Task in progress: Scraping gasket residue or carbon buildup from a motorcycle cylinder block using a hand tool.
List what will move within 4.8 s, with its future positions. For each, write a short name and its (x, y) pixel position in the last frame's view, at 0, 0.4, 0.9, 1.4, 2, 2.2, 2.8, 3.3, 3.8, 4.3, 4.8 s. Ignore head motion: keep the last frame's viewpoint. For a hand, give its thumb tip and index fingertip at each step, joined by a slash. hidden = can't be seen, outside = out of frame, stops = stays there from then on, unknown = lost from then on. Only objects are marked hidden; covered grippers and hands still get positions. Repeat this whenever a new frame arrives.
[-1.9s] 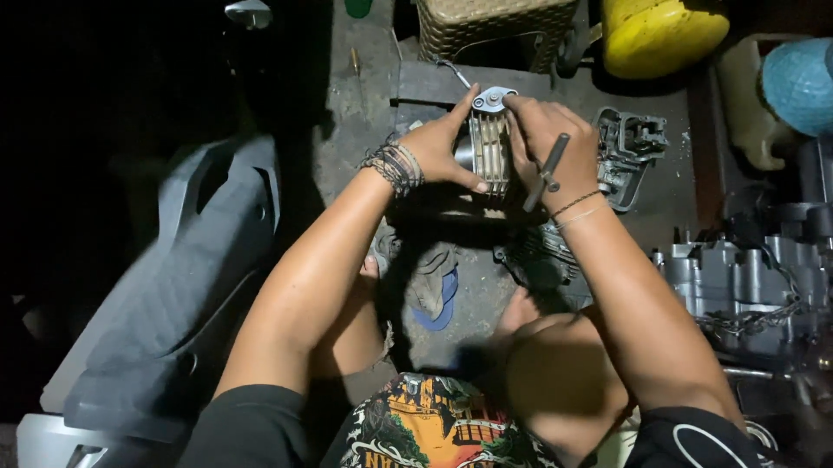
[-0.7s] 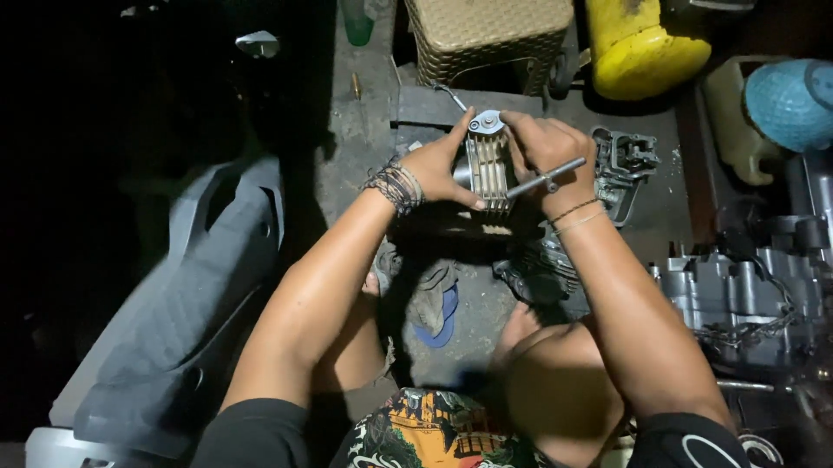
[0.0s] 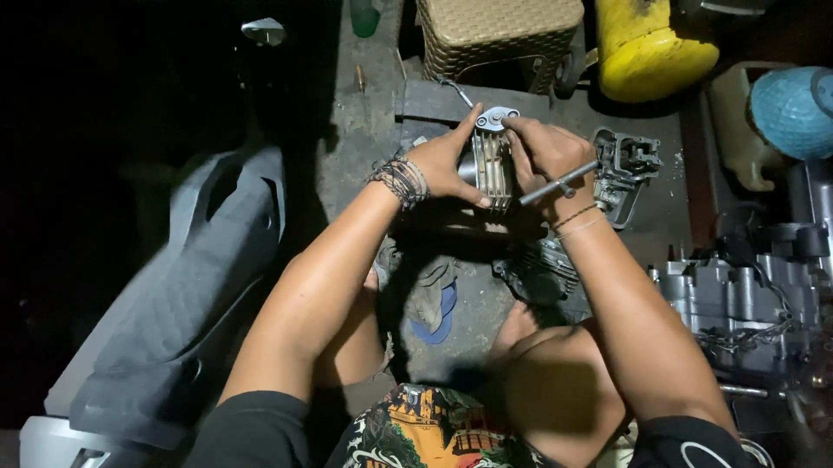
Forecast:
metal T-handle tool: (558, 183) (549, 173) (552, 164) (549, 169) (548, 152) (544, 164) (623, 183) (576, 205) (640, 212) (676, 214) (647, 213)
left hand: (489, 204)/(479, 104) (489, 203)/(478, 105) (491, 204)/(478, 104) (490, 205)/(478, 105) (490, 206)/(477, 104) (488, 204)/(477, 105) (495, 211)/(499, 91) (424, 115)/(411, 49) (437, 120)/(437, 90) (523, 223)/(508, 215) (451, 203)/(434, 141)
right hand: (514, 129)/(506, 124) (501, 128)/(498, 124) (504, 120)/(501, 116) (500, 118)/(493, 114) (495, 120)/(490, 116) (496, 127)/(487, 122) (610, 139)/(589, 119) (562, 198)/(559, 202) (604, 177)/(583, 174) (657, 167)/(605, 163) (606, 159)/(587, 164)

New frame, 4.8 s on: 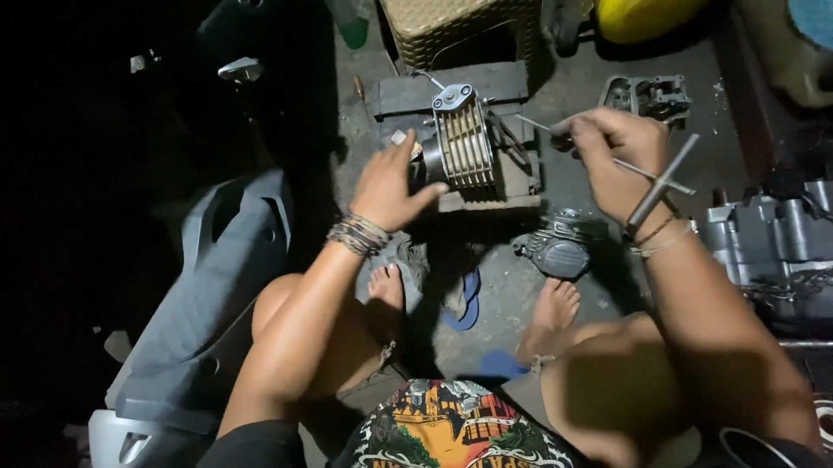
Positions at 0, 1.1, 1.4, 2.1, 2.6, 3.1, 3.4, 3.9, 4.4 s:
metal T-handle tool: (638, 170) (529, 220) (525, 214) (500, 229) (490, 220) (502, 215) (503, 223) (505, 215) (530, 208)
left hand: (439, 192)/(411, 132) (489, 179)/(433, 116) (488, 182)/(433, 120) (489, 189)/(437, 127) (483, 187)/(446, 127) (485, 186)/(443, 126) (479, 191)/(446, 126) (486, 185)/(449, 124) (491, 186)/(445, 121)
right hand: (581, 119)/(562, 127) (487, 185)/(474, 171) (484, 179)/(472, 168) (466, 187)/(462, 176) (459, 174)/(462, 179) (466, 187)/(470, 189) (470, 183)/(479, 182) (479, 179)/(480, 171) (491, 171)/(487, 164)

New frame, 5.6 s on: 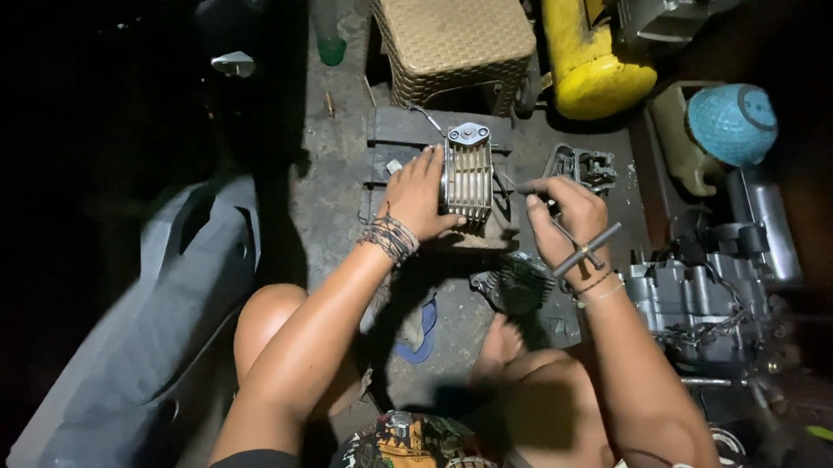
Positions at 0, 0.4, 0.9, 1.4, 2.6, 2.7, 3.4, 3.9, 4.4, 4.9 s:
metal T-handle tool: (573, 241) (575, 241) (548, 229) (573, 215) (555, 214) (562, 209) (569, 214) (579, 216) (557, 217) (569, 223)
left hand: (459, 218)/(437, 145) (461, 227)/(469, 129) (485, 214)/(448, 126) (479, 212)/(449, 122) (473, 206)/(439, 125) stops
right hand: (537, 195)/(525, 191) (537, 195)/(528, 191) (536, 184)/(534, 164) (531, 190)/(510, 188) (513, 191)/(496, 191) (522, 189)/(506, 192) (520, 190)/(502, 190) (533, 192)/(511, 192) (511, 194)/(491, 198) (534, 199)/(513, 208)

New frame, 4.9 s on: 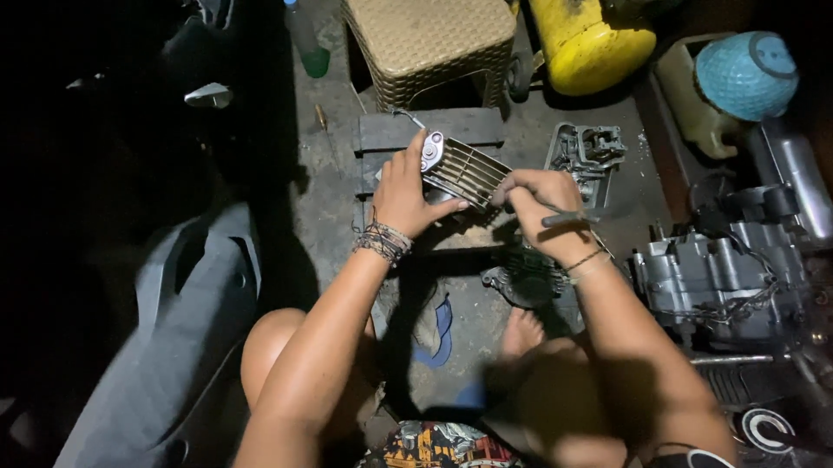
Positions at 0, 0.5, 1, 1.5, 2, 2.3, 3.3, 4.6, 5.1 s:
metal T-handle tool: (558, 214) (584, 194) (577, 194) (570, 184) (592, 197) (573, 218) (557, 224) (558, 211) (544, 223)
right hand: (518, 194)/(499, 206) (524, 173)/(508, 179) (521, 165)/(505, 168) (518, 162)/(503, 168) (534, 171)/(517, 176) (520, 191)/(511, 200) (502, 201)/(491, 207) (511, 202)/(500, 212) (505, 209)/(494, 218)

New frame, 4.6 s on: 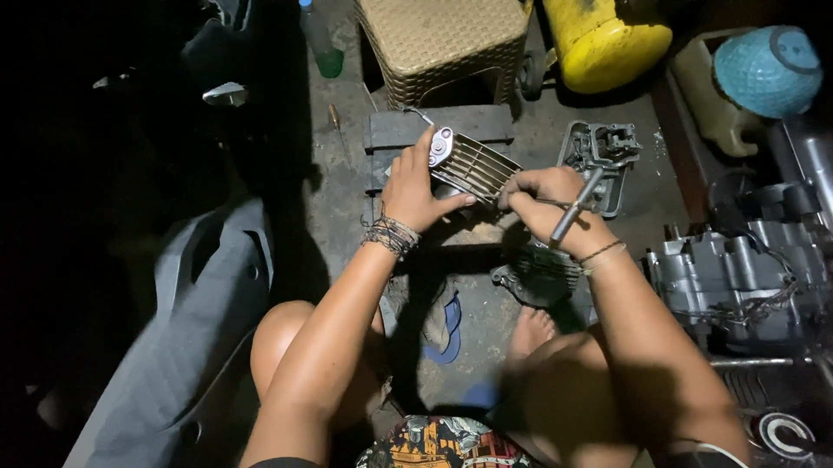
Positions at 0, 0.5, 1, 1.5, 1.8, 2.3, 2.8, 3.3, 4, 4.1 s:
metal T-handle tool: (566, 205) (551, 217) (549, 227) (556, 223) (553, 229) (533, 227) (542, 228) (584, 212) (557, 220) (558, 221)
right hand: (519, 196)/(508, 207) (512, 203)/(501, 212) (506, 207)/(500, 218) (516, 205)/(505, 219) (513, 204)/(501, 215) (487, 204)/(479, 209) (491, 206)/(484, 209) (528, 203)/(514, 211) (500, 201)/(483, 204) (501, 199)/(485, 204)

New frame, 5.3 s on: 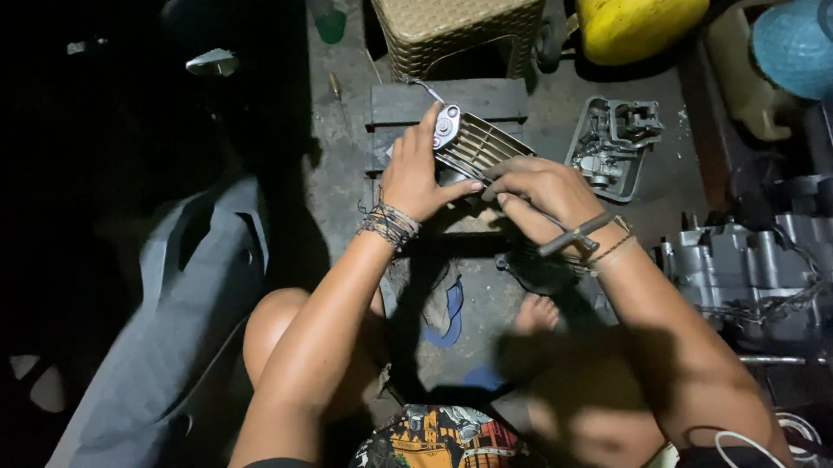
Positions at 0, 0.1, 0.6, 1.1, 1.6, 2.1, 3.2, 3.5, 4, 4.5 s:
metal T-handle tool: (562, 227) (567, 221) (563, 228) (561, 225) (566, 225) (568, 216) (573, 213) (576, 215) (580, 213) (576, 223)
right hand: (502, 195)/(495, 199) (504, 193)/(496, 198) (500, 194)/(494, 198) (503, 194)/(493, 197) (506, 194)/(499, 197) (509, 190)/(505, 196) (513, 187)/(510, 195) (515, 189)/(509, 200) (521, 187)/(516, 201) (516, 191)/(510, 195)

